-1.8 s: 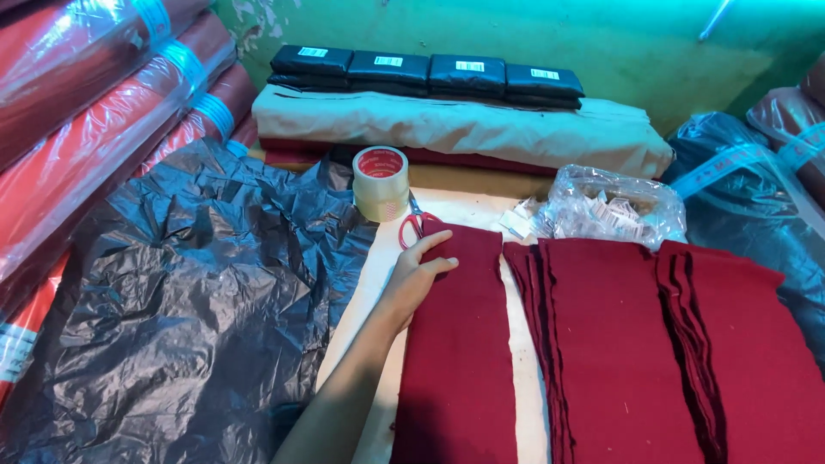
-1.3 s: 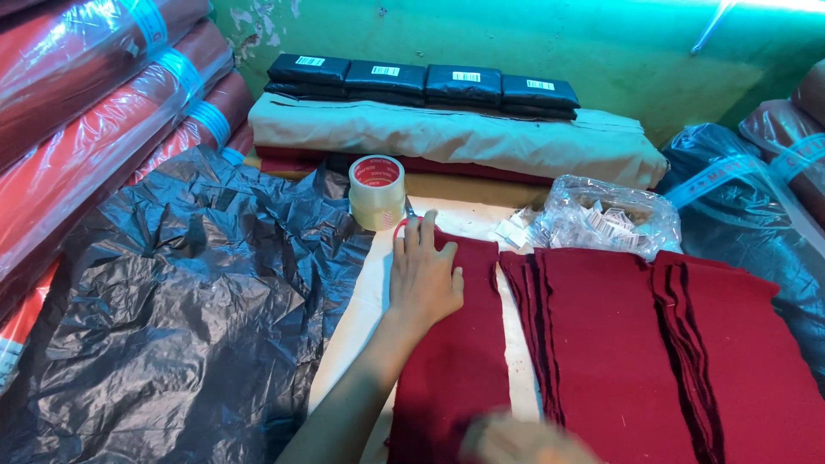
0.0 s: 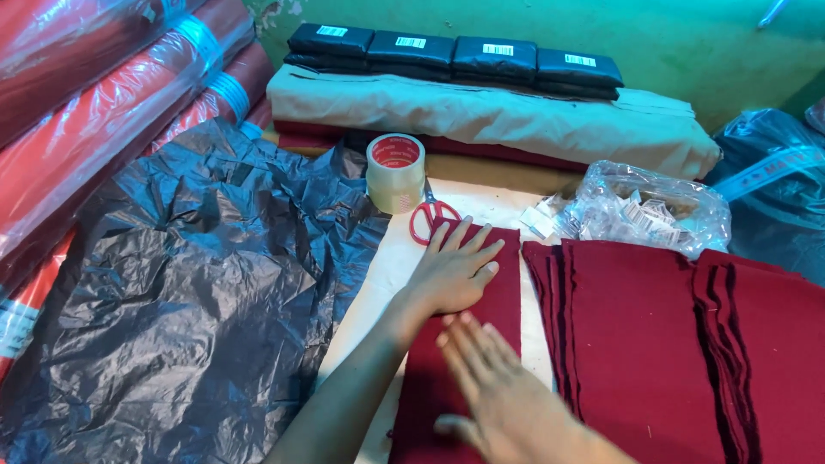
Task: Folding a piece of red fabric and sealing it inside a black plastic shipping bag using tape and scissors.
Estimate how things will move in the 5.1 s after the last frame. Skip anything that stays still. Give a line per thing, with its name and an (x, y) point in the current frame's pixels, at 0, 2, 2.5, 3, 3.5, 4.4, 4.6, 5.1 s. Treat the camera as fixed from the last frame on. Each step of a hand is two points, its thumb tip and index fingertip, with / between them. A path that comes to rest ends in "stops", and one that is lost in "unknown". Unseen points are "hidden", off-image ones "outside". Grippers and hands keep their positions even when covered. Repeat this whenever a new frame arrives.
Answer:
red-handled scissors: (432, 214) (432, 214) (432, 214) (432, 214) (432, 214) (432, 214) (432, 214) (451, 207)
left hand: (498, 265)/(503, 241) (504, 272)/(508, 240) (493, 269)/(498, 238) (490, 270)/(500, 241) (465, 268)/(486, 236) (450, 252)/(448, 238) (451, 253)/(438, 239) (458, 252)/(453, 239)

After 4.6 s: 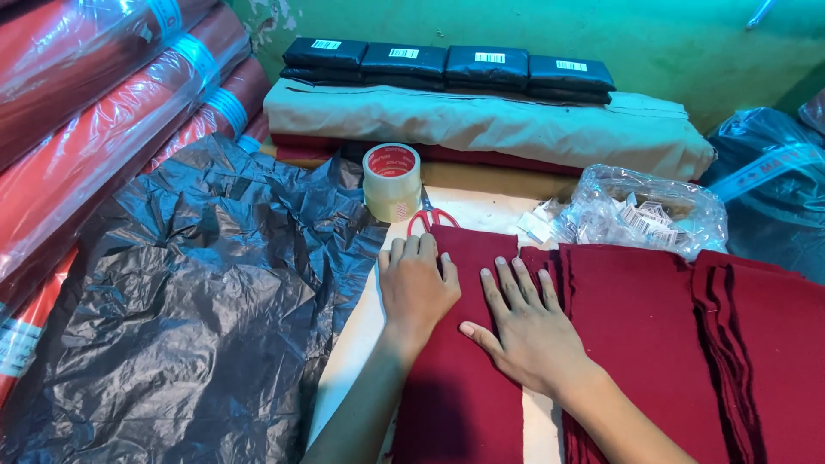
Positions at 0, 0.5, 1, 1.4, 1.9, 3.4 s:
red-handled scissors: (428, 214) (443, 213) (471, 204) (479, 209) stops
left hand: (447, 258)/(433, 245) (454, 257)/(448, 245) (469, 248)/(460, 208) (475, 245)/(470, 213) (479, 244)/(483, 221) (486, 259)/(482, 227)
right hand: (464, 329)/(485, 273) (462, 327)/(484, 272) (461, 324)/(485, 270) (460, 324)/(484, 270) (453, 338)/(463, 282) (463, 320)/(510, 266)

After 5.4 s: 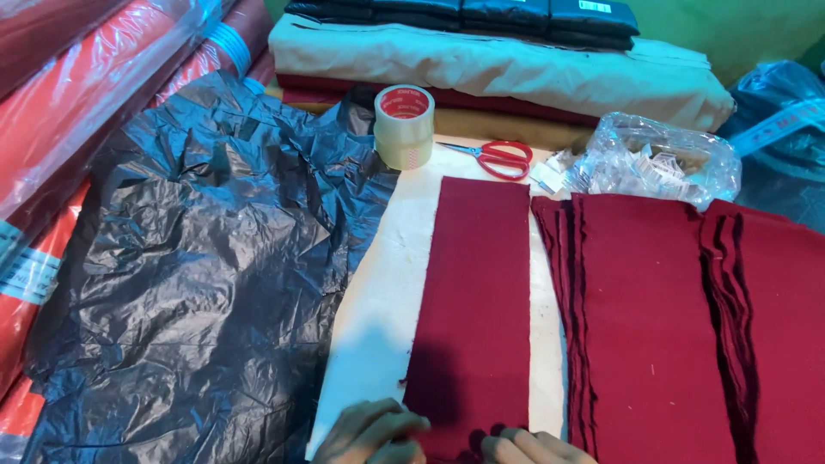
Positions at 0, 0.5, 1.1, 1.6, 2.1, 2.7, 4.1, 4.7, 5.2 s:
red fabric piece: (474, 316) (472, 310) (470, 305) (477, 297) (479, 299) (479, 299) (481, 289) stops

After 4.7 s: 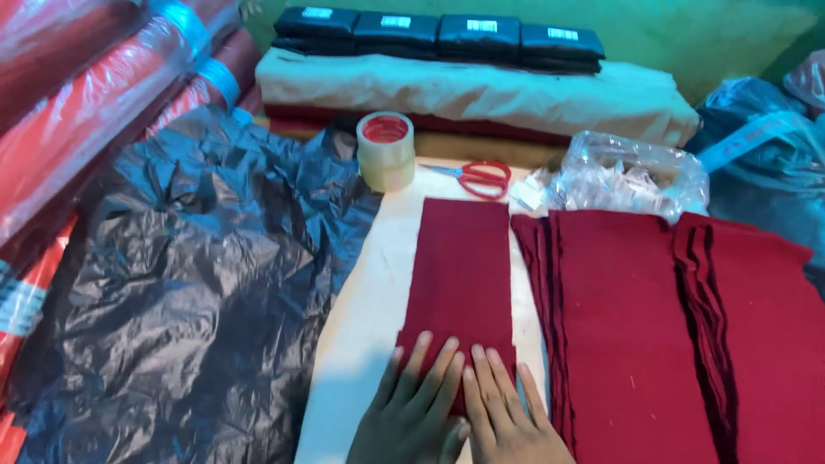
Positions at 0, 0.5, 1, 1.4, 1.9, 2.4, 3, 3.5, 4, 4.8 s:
red fabric piece: (460, 303) (460, 303) (460, 303) (459, 292) (456, 311) (456, 309) (455, 297) (455, 305) (455, 305) (457, 279)
left hand: (473, 418)/(465, 360) (463, 447)/(473, 407) (423, 400)/(439, 363) (435, 401)/(440, 346) (410, 354)/(408, 344) (421, 355)/(409, 310) (439, 368)/(447, 334) (443, 414)/(442, 333) (433, 378)/(440, 336) (420, 289)/(407, 256)
right hand: (478, 416)/(468, 366) (477, 412)/(468, 366) (468, 434)/(474, 363) (509, 388)/(488, 352) (508, 352)/(505, 341) (494, 371)/(494, 308) (454, 393)/(467, 314) (458, 410)/(469, 323) (474, 403)/(469, 317) (499, 297)/(508, 240)

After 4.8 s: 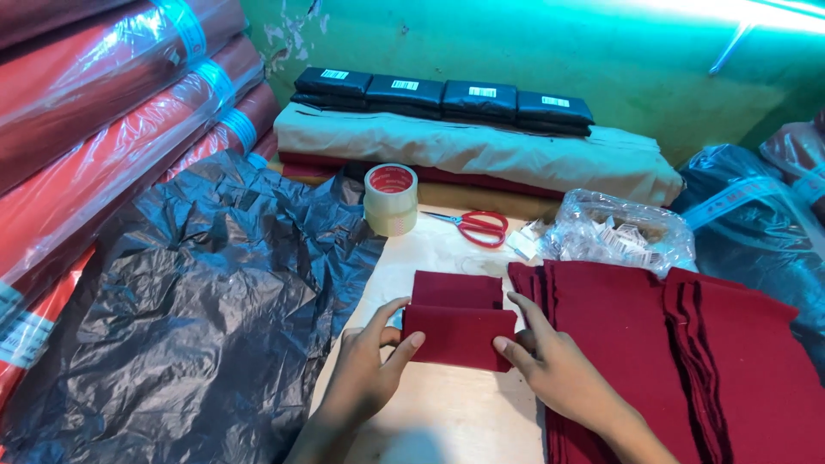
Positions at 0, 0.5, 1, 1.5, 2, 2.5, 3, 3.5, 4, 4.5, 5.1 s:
red fabric piece: (456, 322) (456, 319) (457, 312) (456, 313) (457, 320) (454, 368) (462, 341) (460, 340) (460, 342) (459, 338) (506, 376)
left hand: (421, 331)/(409, 298) (425, 329)/(417, 291) (460, 356)/(450, 306) (461, 361)/(446, 302) (443, 349)/(442, 318) (443, 377)/(445, 347) (441, 330)/(430, 290) (439, 329)/(431, 294) (472, 378)/(458, 311) (446, 364)/(451, 333) (483, 385)/(479, 351)
right hand: (497, 341)/(506, 286) (490, 355)/(501, 291) (453, 372)/(467, 310) (472, 357)/(466, 307) (473, 360)/(475, 323) (478, 396)/(494, 378) (484, 335)/(485, 313) (477, 350)/(490, 306) (458, 376)/(474, 309) (468, 384)/(462, 326) (533, 389)/(522, 360)

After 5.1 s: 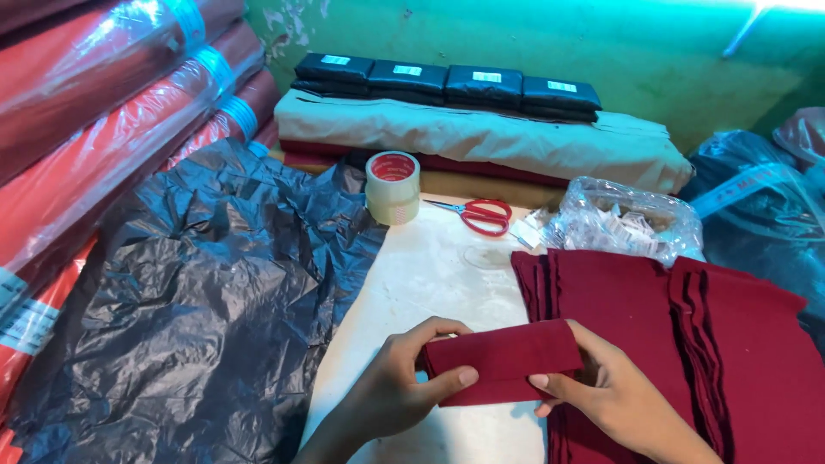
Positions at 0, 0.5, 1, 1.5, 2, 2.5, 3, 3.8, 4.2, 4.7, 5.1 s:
red fabric piece: (501, 362) (495, 383) (488, 314) (491, 310) (491, 313) (492, 307) (484, 304) (484, 304) (484, 304) (484, 304) (494, 287)
black plastic bag: (196, 326) (196, 326) (196, 326) (196, 326) (196, 326) (196, 326) (187, 359) (438, 320) (420, 346) (402, 359) (395, 361)
left hand: (478, 371)/(476, 338) (468, 384)/(482, 361) (459, 324)/(452, 283) (475, 344)/(494, 310) (481, 372)/(488, 324) (487, 361)/(482, 320) (319, 429)/(293, 377) (397, 333)/(428, 296) (325, 333)/(338, 315) (320, 379)/(307, 326) (307, 385)/(332, 333)
right hand: (530, 375)/(520, 347) (523, 373)/(512, 364) (479, 395)/(481, 335) (491, 372)/(491, 319) (500, 374)/(496, 338) (500, 370)/(489, 333) (461, 387)/(450, 351) (515, 342)/(481, 329) (494, 361)/(489, 353) (514, 337)/(511, 301) (511, 368)/(498, 309)

